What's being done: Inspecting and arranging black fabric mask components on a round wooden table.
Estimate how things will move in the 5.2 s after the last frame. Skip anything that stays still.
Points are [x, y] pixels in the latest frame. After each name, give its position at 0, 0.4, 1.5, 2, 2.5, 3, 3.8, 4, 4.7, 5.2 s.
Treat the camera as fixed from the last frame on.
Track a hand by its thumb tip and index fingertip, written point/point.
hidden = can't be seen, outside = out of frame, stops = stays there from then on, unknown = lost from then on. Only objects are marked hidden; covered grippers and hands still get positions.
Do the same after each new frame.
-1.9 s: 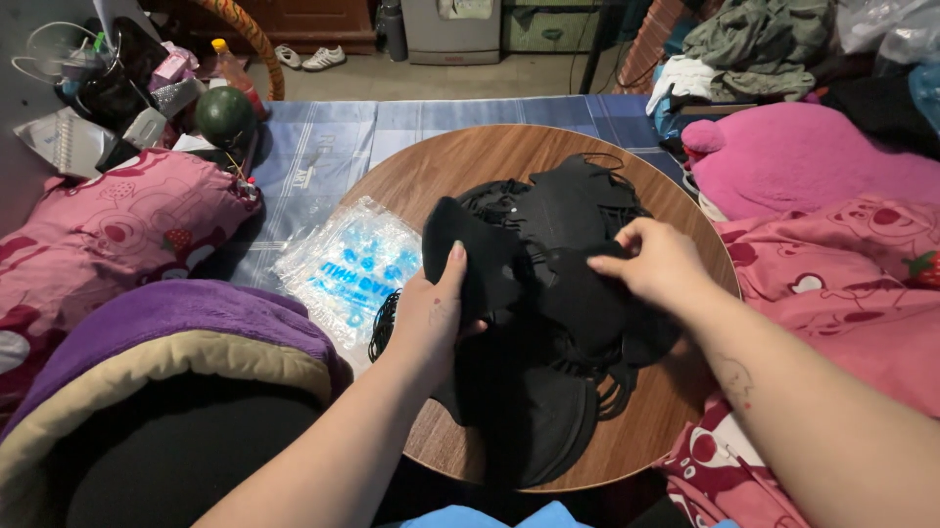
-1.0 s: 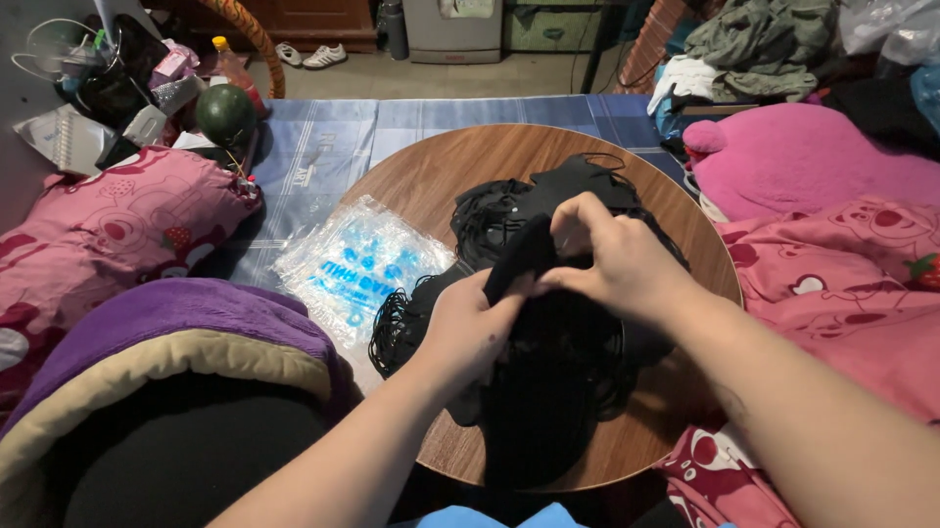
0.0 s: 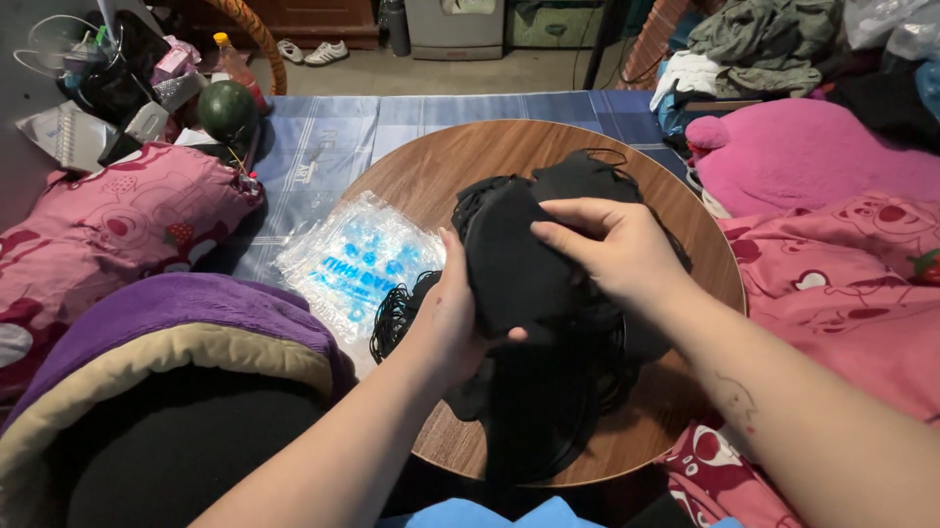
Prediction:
stack of black fabric masks: [511, 271] [515, 272] [511, 263] [481, 257] [495, 269] [493, 268] [493, 270] [494, 270] [487, 271] [518, 287]
black fabric mask: [568, 204] [568, 204] [568, 204] [568, 204] [568, 204] [568, 215] [574, 217] [574, 208] [573, 228] [538, 275]
left hand: [444, 210]/[500, 250] [449, 209]/[509, 247] [514, 261]/[510, 292] [481, 240]/[483, 273] [493, 250]/[495, 279] [487, 254]/[492, 283] [491, 252]/[494, 281] [489, 253]/[492, 282] [479, 221]/[493, 270] [460, 206]/[506, 261]
right hand: [538, 230]/[545, 207] [537, 240]/[539, 215] [521, 265]/[528, 228] [574, 231]/[593, 227] [589, 238]/[611, 243] [603, 244]/[617, 243] [622, 241]/[634, 243] [626, 220]/[635, 220] [599, 172]/[609, 159] [545, 224]/[556, 212]

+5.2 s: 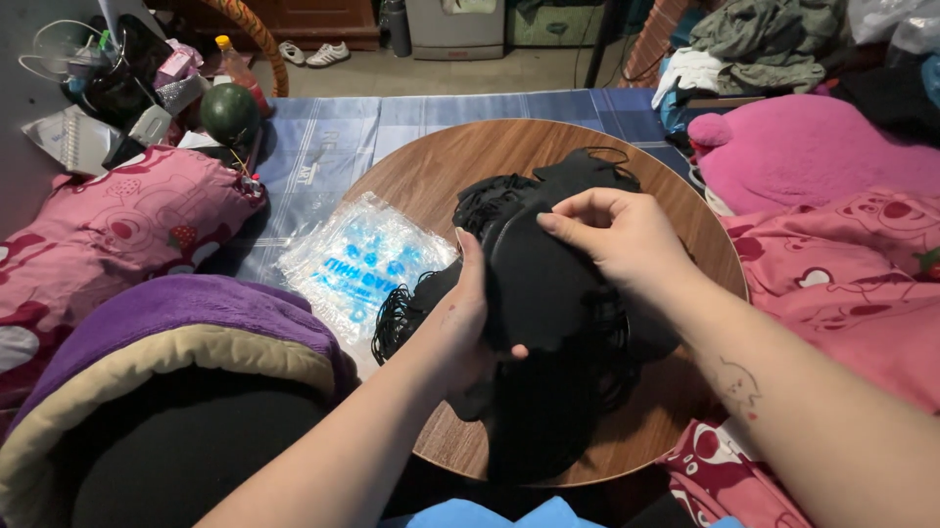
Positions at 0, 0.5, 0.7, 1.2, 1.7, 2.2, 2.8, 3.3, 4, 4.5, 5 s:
stack of black fabric masks: [521, 287] [533, 281] [533, 280] [522, 276] [518, 287] [491, 259] [473, 258] [477, 260] [487, 269] [490, 274] [496, 275]
left hand: [462, 206]/[509, 262] [540, 267]/[537, 293] [534, 270]/[535, 299] [536, 280]/[523, 313] [524, 275]/[517, 315] [465, 231]/[479, 271] [448, 234]/[475, 257] [454, 238]/[479, 265] [464, 246]/[486, 278] [475, 244]/[488, 281] [477, 246]/[491, 285]
right hand: [548, 224]/[559, 212] [541, 226]/[552, 222] [540, 207]/[556, 200] [528, 240]/[526, 193] [511, 260]/[497, 228] [564, 268]/[569, 228] [524, 499]/[532, 508] [525, 522]/outside [519, 469]/[533, 469] [598, 232]/[632, 219] [594, 249]/[624, 227]

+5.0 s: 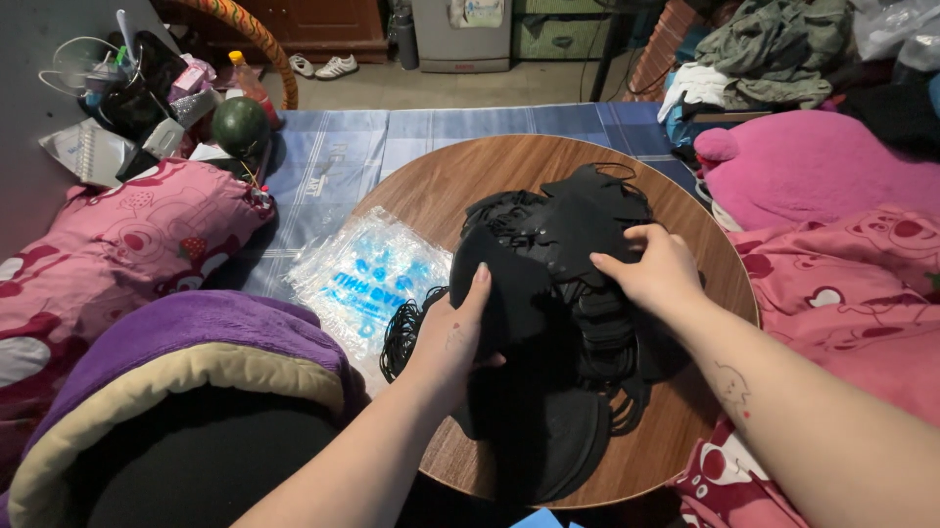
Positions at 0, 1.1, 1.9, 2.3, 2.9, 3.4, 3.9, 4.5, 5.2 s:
stack of black fabric masks: [502, 290] [508, 288] [530, 301] [537, 299] [525, 293] [503, 271] [545, 284] stops
black fabric mask: [590, 232] [645, 195] [548, 291] [549, 292] hidden hidden hidden hidden hidden
clear plastic bag: [369, 283] [369, 283] [369, 283] [369, 283] [369, 283] [369, 283] [369, 283] [377, 268] [320, 237]
left hand: [484, 262]/[497, 300] [497, 257]/[512, 292] [465, 235]/[514, 280] [528, 266]/[533, 299] [525, 275]/[525, 308] [491, 250]/[485, 285] [424, 248]/[433, 264] [368, 284]/[367, 294] [331, 239]/[332, 239]
right hand: [599, 263]/[629, 241] [676, 153]/[680, 175] [547, 256]/[552, 242] [549, 260]/[551, 250] [538, 287]/[532, 256] [560, 301]/[558, 263] [555, 244]/[553, 257] [557, 246]/[556, 256] [563, 245]/[559, 257]

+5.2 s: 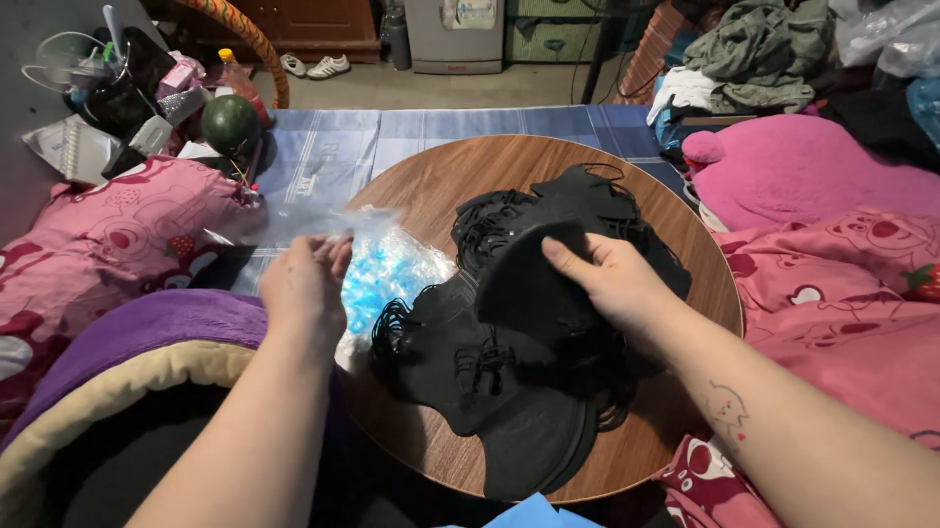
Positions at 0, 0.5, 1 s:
stack of black fabric masks: [535, 285] [564, 264] [571, 291]
clear plastic bag: [305, 235] [450, 269] [481, 274]
left hand: [320, 238]/[321, 238] [488, 262]/[491, 271] [492, 294]/[508, 311]
right hand: [549, 244]/[546, 256] [594, 202]/[560, 223] [581, 234]/[570, 258]

